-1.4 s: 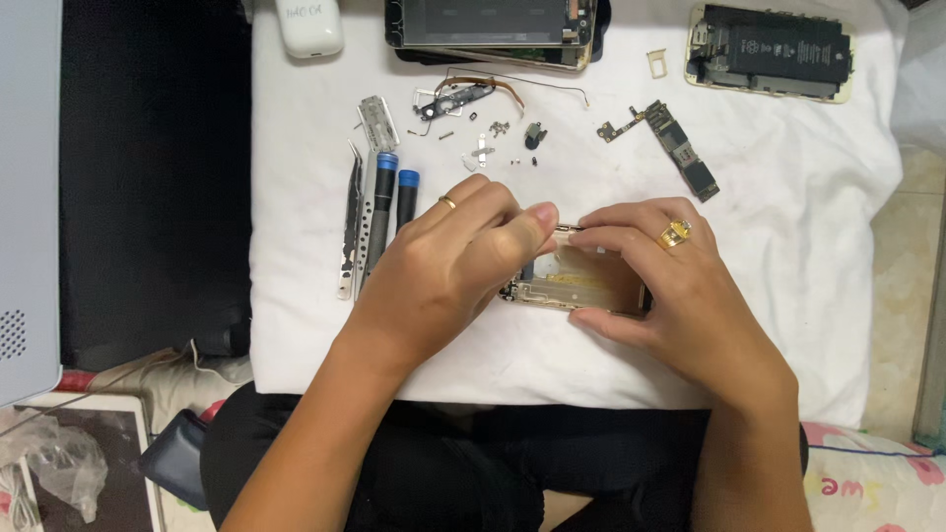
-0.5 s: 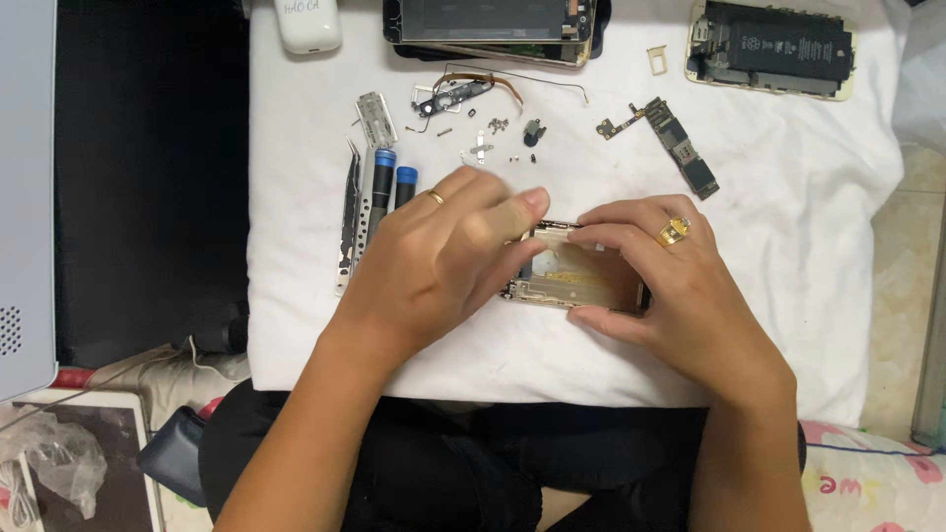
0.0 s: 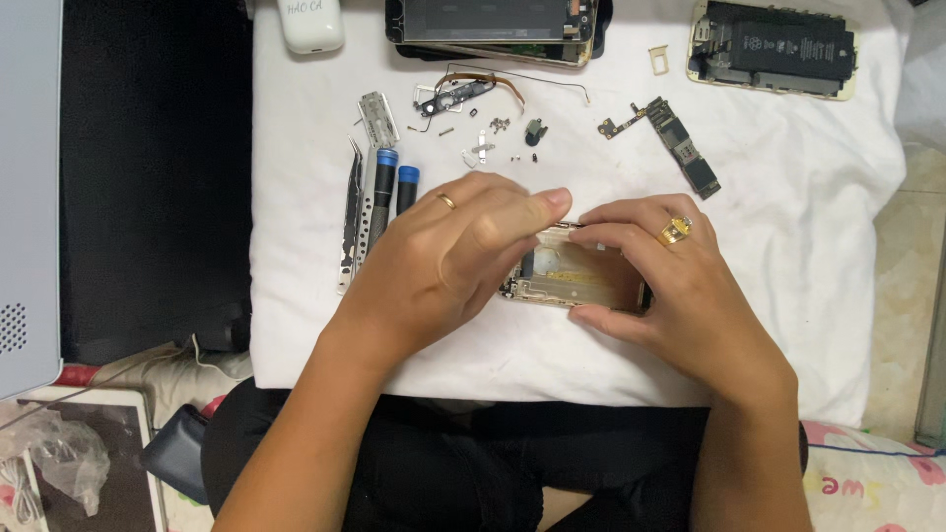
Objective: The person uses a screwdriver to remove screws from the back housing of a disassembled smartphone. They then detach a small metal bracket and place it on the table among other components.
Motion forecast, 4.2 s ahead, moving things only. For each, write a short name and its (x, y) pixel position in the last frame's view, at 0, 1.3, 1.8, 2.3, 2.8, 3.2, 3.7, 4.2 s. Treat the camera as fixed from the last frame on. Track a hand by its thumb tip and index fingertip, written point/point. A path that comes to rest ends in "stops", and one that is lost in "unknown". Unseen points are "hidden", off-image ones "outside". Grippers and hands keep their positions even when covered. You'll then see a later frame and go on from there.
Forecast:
gold screwdriver: hidden (507, 196) (477, 125) (475, 127) (467, 131) (449, 125) (456, 178) (472, 185)
left hand: (527, 230)/(555, 199) (525, 225)/(501, 157) (504, 143)/(493, 131) (503, 139)/(490, 124) (492, 146)/(482, 134) (481, 136)/(470, 126) (487, 193)/(470, 179) (496, 202)/(483, 186)
right hand: (570, 311)/(575, 241) (571, 310)/(573, 242) (575, 313)/(574, 242) (575, 313)/(574, 242) (573, 313)/(575, 242) (574, 313)/(573, 240) (554, 308)/(570, 246) (511, 275)/(535, 254)

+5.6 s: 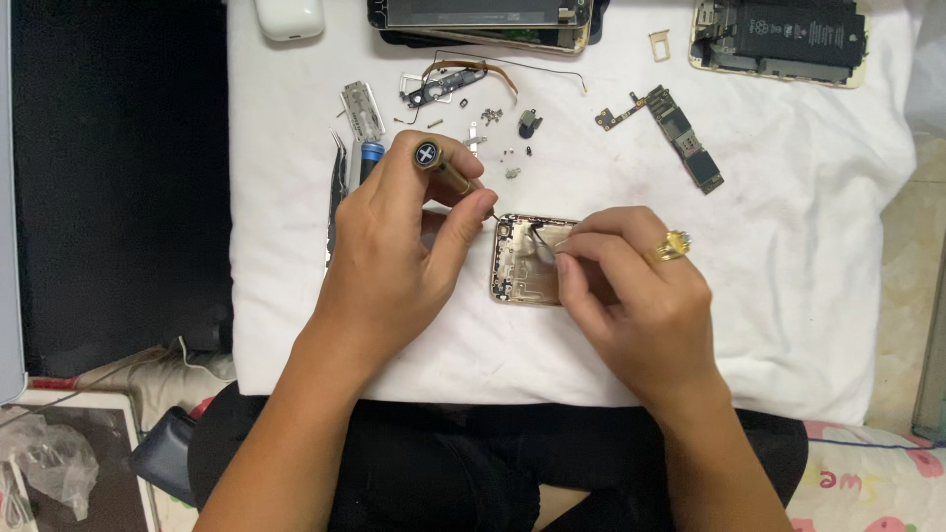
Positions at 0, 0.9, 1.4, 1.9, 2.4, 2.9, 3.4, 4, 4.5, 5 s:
gold phone back housing: (569, 262) (592, 273) (590, 279) stops
gold screwdriver: (449, 174) (517, 232) (558, 236) (557, 231) (558, 230) (562, 228) (561, 230) (574, 228) (568, 229) (575, 225)
black flex cable with metal bracket: (541, 241) (576, 220) stops
left hand: (481, 195)/(468, 174) (521, 236)/(466, 242) (551, 254)/(556, 232) (549, 247)/(552, 228) (548, 247)/(550, 228) (550, 244)/(547, 232) (559, 249)/(553, 221) (564, 242)/(543, 241) (570, 249)/(547, 230) (565, 234)/(538, 237)
right hand: (571, 249)/(569, 252) (560, 319)/(628, 207) (622, 255)/(617, 228) (621, 258)/(614, 229) (621, 259)/(606, 216) stops

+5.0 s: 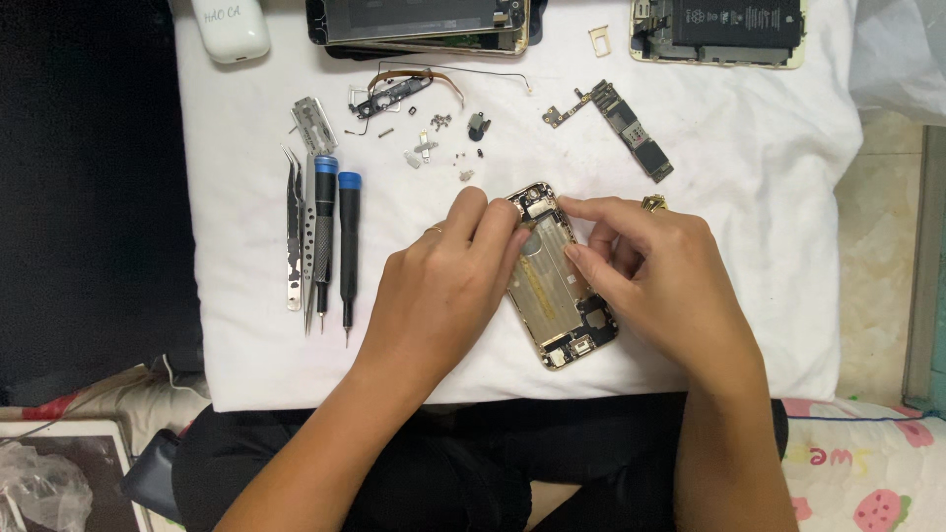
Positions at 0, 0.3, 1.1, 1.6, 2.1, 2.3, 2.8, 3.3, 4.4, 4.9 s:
gold screwdriver: (529, 223) (529, 224) hidden hidden hidden (530, 242) (527, 241) (528, 245) stops
left hand: (520, 233)/(494, 237) (521, 234)/(495, 239) (422, 215)/(423, 176) (395, 242)/(437, 181) (466, 236)/(454, 218) (519, 258)/(513, 247) (518, 256)/(511, 239) (521, 255)/(513, 241) (528, 250)/(511, 253) (537, 248)/(502, 257)
right hand: (574, 255)/(555, 210) (574, 254)/(556, 209) (576, 253)/(557, 213) (578, 255)/(559, 215) (575, 256)/(566, 217) (577, 256)/(570, 222) stops

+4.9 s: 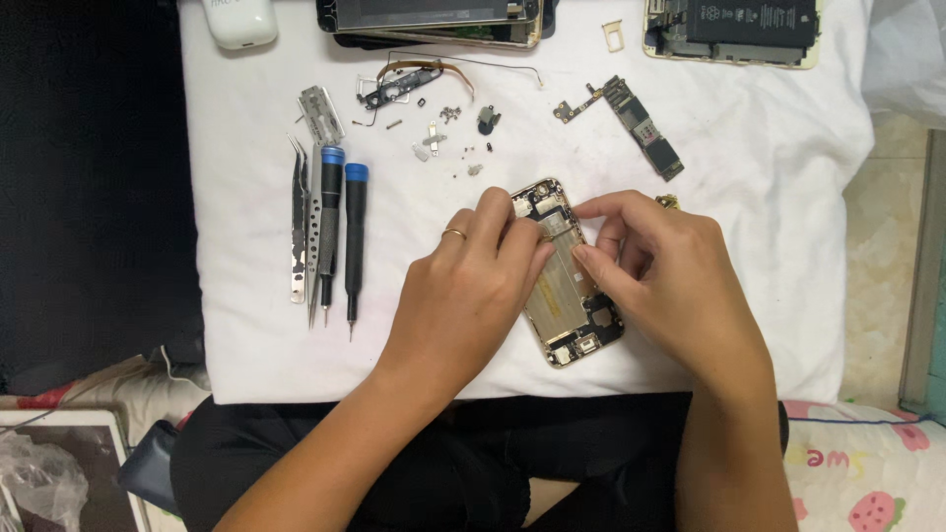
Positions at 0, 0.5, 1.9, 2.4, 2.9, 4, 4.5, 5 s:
left hand: (547, 244)/(512, 252) (551, 251)/(520, 249) (548, 241)/(523, 251) (547, 259)/(523, 246) (550, 255)/(520, 253) (402, 235)/(436, 182) (458, 236)/(458, 215) (530, 265)/(532, 249)

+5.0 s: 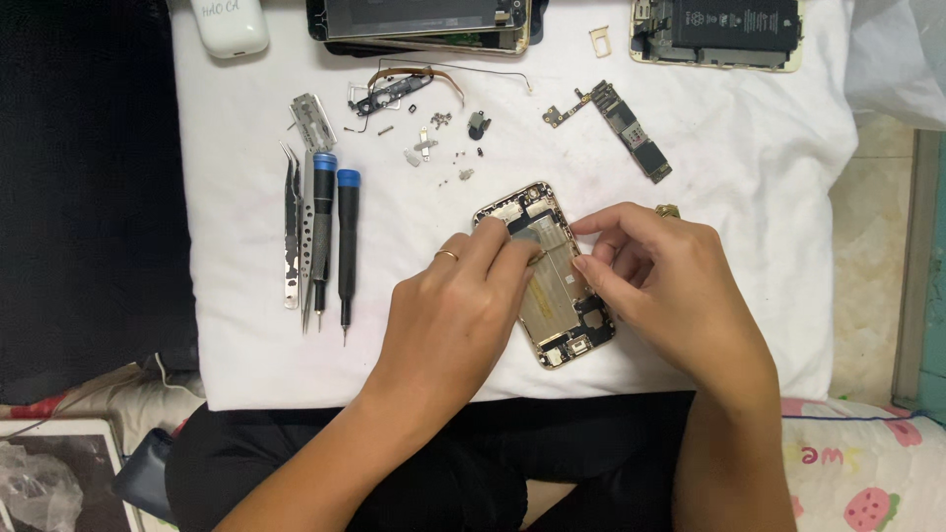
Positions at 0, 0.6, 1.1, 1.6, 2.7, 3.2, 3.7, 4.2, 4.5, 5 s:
gold phone back housing: (548, 276) (548, 275) (548, 264) (539, 257) stops
gold screwdriver: (537, 257) (533, 250) (469, 207) hidden (588, 273) (583, 274) (582, 274) (582, 274) (587, 271) (591, 264)
curved black tweezers: (291, 226) (291, 226) (291, 226) (291, 226) (237, 142) (441, 193) (482, 214) (485, 216) (488, 217) (365, 182)
black flex cable with metal bracket: (525, 220) (525, 220) (525, 220) (525, 220) (525, 220) (525, 220) (525, 220) (525, 220) (502, 244) (392, 211)
left hand: (520, 268)/(522, 253) (521, 255)/(520, 244) (459, 216)/(460, 207) (473, 236)/(493, 212) (258, 171)/(229, 172) (420, 212)/(428, 193) (469, 208)/(475, 206) (455, 208)/(473, 208) (467, 219)/(474, 215) (347, 187)/(359, 179)
right hand: (583, 266)/(572, 240) (582, 262)/(572, 238) (573, 218)/(560, 205) (558, 232)/(568, 167) (511, 311)/(564, 251) (532, 313)/(566, 261) (530, 310)/(565, 263) (531, 309)/(564, 264) (532, 317)/(567, 260) (531, 303)/(567, 256)

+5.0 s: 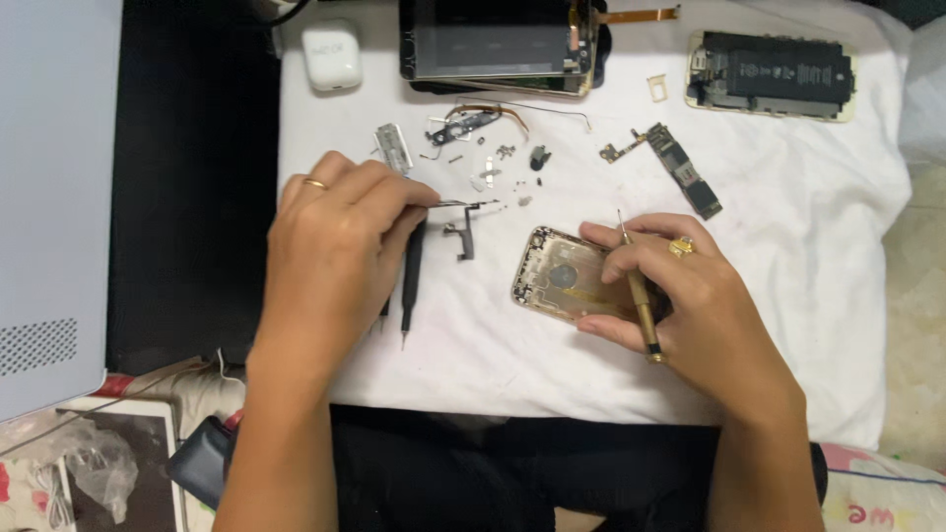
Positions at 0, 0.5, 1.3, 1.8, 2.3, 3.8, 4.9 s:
gold phone back housing: (588, 282) (582, 282) (606, 290) (606, 290) (565, 296) stops
gold screwdriver: (639, 293) (640, 295) (643, 302) (467, 252) (515, 234) (542, 232) (543, 220)
curved black tweezers: (442, 204) (424, 182) (358, 219) stops
black flex cable with metal bracket: (467, 231) (486, 231) (486, 231) (486, 231) hidden hidden hidden
left hand: (420, 208)/(431, 201) (417, 202)/(413, 183) (512, 277)/(532, 211) (496, 257)/(516, 244) (538, 262)/(486, 186) (552, 252)/(560, 204) (536, 238)/(544, 177)
right hand: (577, 326)/(615, 283) (584, 307)/(613, 285) (649, 266)/(656, 246) (586, 370)/(639, 230) (580, 338)/(583, 255) (589, 337)/(592, 261) (576, 349)/(609, 295)

